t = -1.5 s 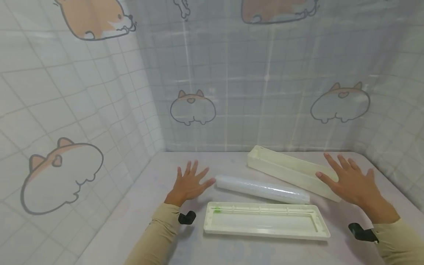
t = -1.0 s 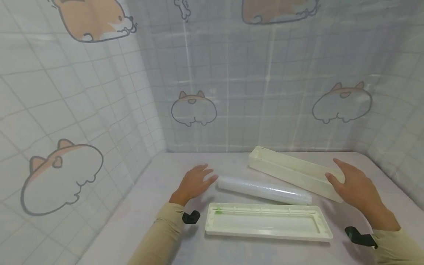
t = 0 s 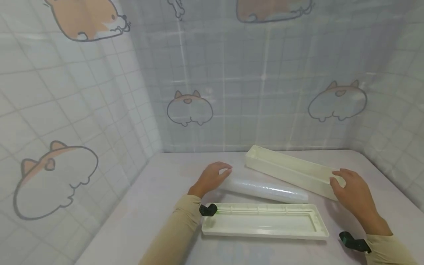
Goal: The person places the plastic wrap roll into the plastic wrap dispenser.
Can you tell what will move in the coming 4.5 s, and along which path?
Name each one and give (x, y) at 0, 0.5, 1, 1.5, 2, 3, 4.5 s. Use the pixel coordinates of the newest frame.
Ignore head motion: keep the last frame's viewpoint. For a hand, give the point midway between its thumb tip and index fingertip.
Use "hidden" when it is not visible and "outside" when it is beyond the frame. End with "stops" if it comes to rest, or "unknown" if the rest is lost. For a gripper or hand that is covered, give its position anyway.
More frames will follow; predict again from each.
left hand: (226, 170) (235, 166) (238, 164) (240, 161) (243, 158) (245, 158) (239, 158)

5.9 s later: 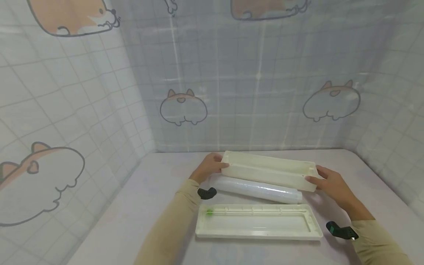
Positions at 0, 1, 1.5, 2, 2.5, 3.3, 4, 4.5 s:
left hand: (220, 163) (215, 166) (214, 166) (214, 168) (214, 168) (213, 168) (205, 172) (198, 176)
right hand: (306, 172) (298, 170) (297, 169) (298, 168) (299, 168) (300, 171) (311, 177) (306, 189)

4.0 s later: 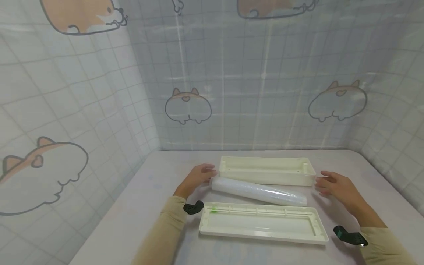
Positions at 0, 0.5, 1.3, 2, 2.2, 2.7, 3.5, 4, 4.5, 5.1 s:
plastic wrap roll: (258, 191) (258, 191) (258, 192) (258, 192) (258, 192) (258, 191) (259, 186) (261, 185) (262, 183) (266, 180)
left hand: (209, 171) (203, 175) (204, 181) (204, 185) (204, 186) (203, 184) (204, 183) (206, 180) (208, 179) (210, 176)
right hand: (316, 178) (310, 189) (300, 199) (299, 201) (299, 201) (298, 197) (303, 189) (306, 187) (309, 184) (311, 180)

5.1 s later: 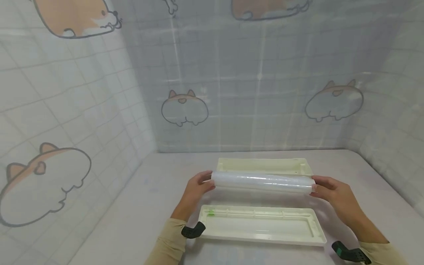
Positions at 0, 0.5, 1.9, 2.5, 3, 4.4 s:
plastic wrap roll: (263, 182) (266, 179) (267, 164) (267, 162) (265, 160) (264, 161)
left hand: (207, 179) (211, 176) (214, 164) (215, 164) (213, 161) (212, 161)
right hand: (308, 182) (313, 177) (309, 161) (310, 159) (307, 158) (304, 159)

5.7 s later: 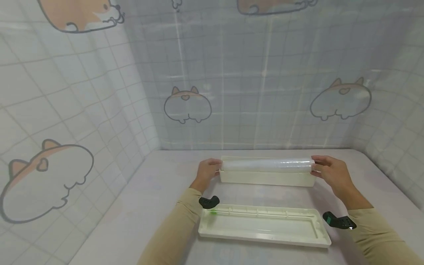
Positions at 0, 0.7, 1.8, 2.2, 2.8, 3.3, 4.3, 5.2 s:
left hand: (216, 165) (215, 166) (215, 169) (214, 168) (214, 169) (214, 169) (214, 169) (204, 180)
right hand: (309, 162) (308, 161) (306, 161) (305, 162) (305, 163) (305, 163) (306, 163) (314, 170)

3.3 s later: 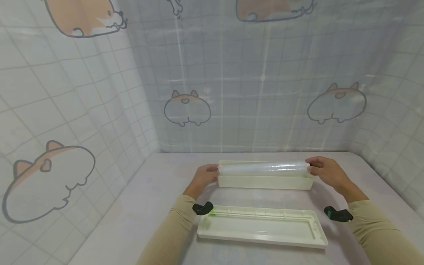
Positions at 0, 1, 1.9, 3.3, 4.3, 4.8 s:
left hand: (213, 171) (214, 171) (204, 182) (201, 200) (204, 208) (204, 208)
right hand: (303, 165) (304, 165) (312, 172) (304, 205) (304, 217) (304, 215)

